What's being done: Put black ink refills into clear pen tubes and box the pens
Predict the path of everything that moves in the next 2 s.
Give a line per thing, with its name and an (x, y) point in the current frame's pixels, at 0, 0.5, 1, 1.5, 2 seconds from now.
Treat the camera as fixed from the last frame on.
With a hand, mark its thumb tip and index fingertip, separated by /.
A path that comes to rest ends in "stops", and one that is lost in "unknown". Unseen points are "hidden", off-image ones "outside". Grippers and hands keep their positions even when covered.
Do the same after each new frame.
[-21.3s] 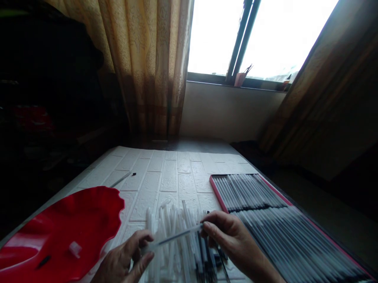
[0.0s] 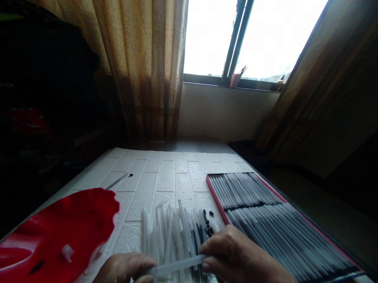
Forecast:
clear pen with black refill: (177, 265) (215, 219) (215, 227) (247, 201) (254, 199)
right hand: (206, 261)/(208, 271) (215, 219)/(221, 235) (211, 232)/(222, 247) (248, 195)/(241, 206) (258, 191)/(244, 196)

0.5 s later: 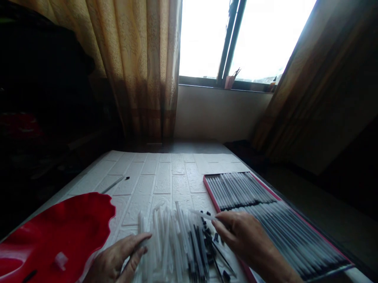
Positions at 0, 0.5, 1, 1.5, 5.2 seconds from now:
clear pen with black refill: (211, 219) (212, 228) (242, 201) (248, 198) hidden
left hand: (144, 255)/(151, 237) (147, 261)/(148, 249) (157, 263)/(163, 263) (193, 234)/(204, 228) unknown
right hand: (212, 220)/(218, 235) (208, 232)/(219, 247) (242, 195)/(236, 205) (252, 190)/(239, 195) (185, 218)/(186, 225)

